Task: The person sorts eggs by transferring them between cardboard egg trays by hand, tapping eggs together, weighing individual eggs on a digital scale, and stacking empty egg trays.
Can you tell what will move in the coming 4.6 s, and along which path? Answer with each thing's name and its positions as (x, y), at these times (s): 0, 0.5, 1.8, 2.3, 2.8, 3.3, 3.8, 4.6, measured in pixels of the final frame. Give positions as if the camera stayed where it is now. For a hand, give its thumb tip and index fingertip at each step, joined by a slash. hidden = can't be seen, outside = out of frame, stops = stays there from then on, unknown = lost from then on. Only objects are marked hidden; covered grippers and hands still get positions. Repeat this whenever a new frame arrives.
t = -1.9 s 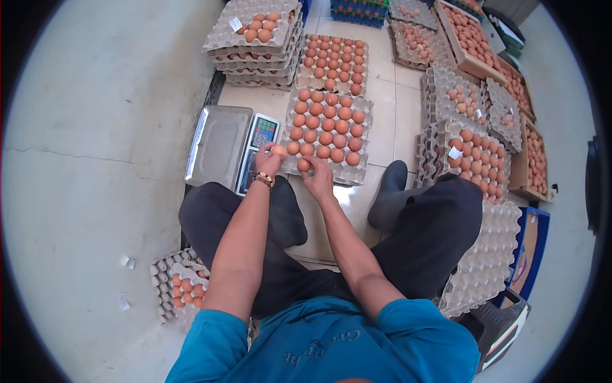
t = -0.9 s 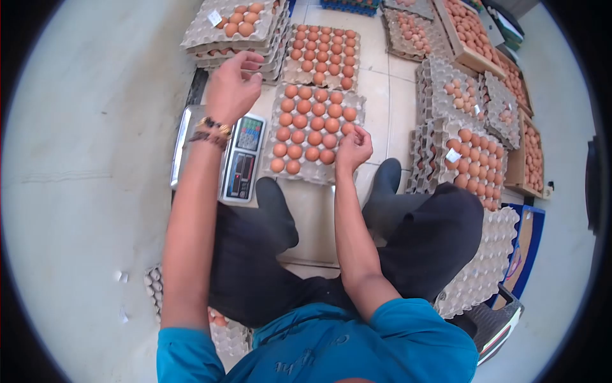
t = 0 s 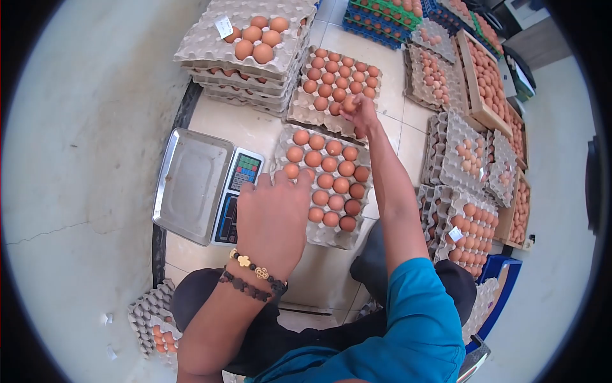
brown egg: (321, 103) (320, 102) (331, 236) (325, 239) (343, 252) (344, 249) (313, 234) (310, 231)
brown egg: (350, 103) hidden (336, 254) (333, 256) (345, 271) (346, 268) (326, 240) (331, 236)
left hand: (287, 214)/(300, 183) (286, 219)/(296, 188) (284, 221)/(297, 179) (282, 225)/(299, 187) (334, 299)/(346, 266) (344, 255)/(334, 244) (334, 235)/(321, 225) (355, 213)/(317, 205)
right hand: (346, 98)/(345, 99) (320, 101)/(323, 95) (349, 236)/(330, 236) (340, 240)/(326, 235) (367, 253)/(341, 246) (370, 249)/(338, 246) (309, 240)/(323, 233) (337, 240)/(339, 229)

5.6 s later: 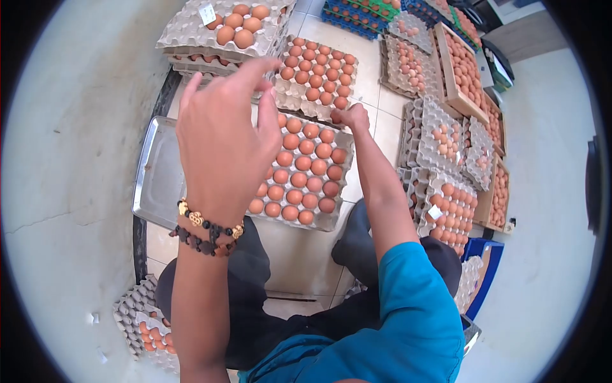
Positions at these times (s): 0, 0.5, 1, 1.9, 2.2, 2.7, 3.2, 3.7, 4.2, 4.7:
brown egg: (338, 117) (359, 110) hidden hidden hidden outside (174, 376) hidden hidden hidden
brown egg: (340, 102) (340, 102) (341, 103) (326, 226) (323, 220) stops
empty cardboard egg tray: (469, 281) (469, 281) (469, 281) (469, 281) (469, 281) (469, 281) (469, 281) (469, 281) (461, 327) (521, 340)
left hand: (270, 84)/(272, 76) (244, 183)/(240, 155) (191, 330)/(169, 281) (198, 353)/(180, 327) (207, 363)/(192, 352) (282, 365)/(272, 361) (183, 373)/(167, 371) (168, 362)/(156, 358) (173, 355)/(151, 354) (213, 372)/(169, 351)
right hand: (337, 115)/(349, 112) (359, 100)/(352, 105) (339, 101)/(349, 105) (320, 230)/(334, 229) (340, 228)/(333, 231) (334, 357)/(276, 338) (483, 287)/(489, 268) (435, 289)/(459, 278) (441, 314)/(474, 306) (494, 326)/(527, 333)

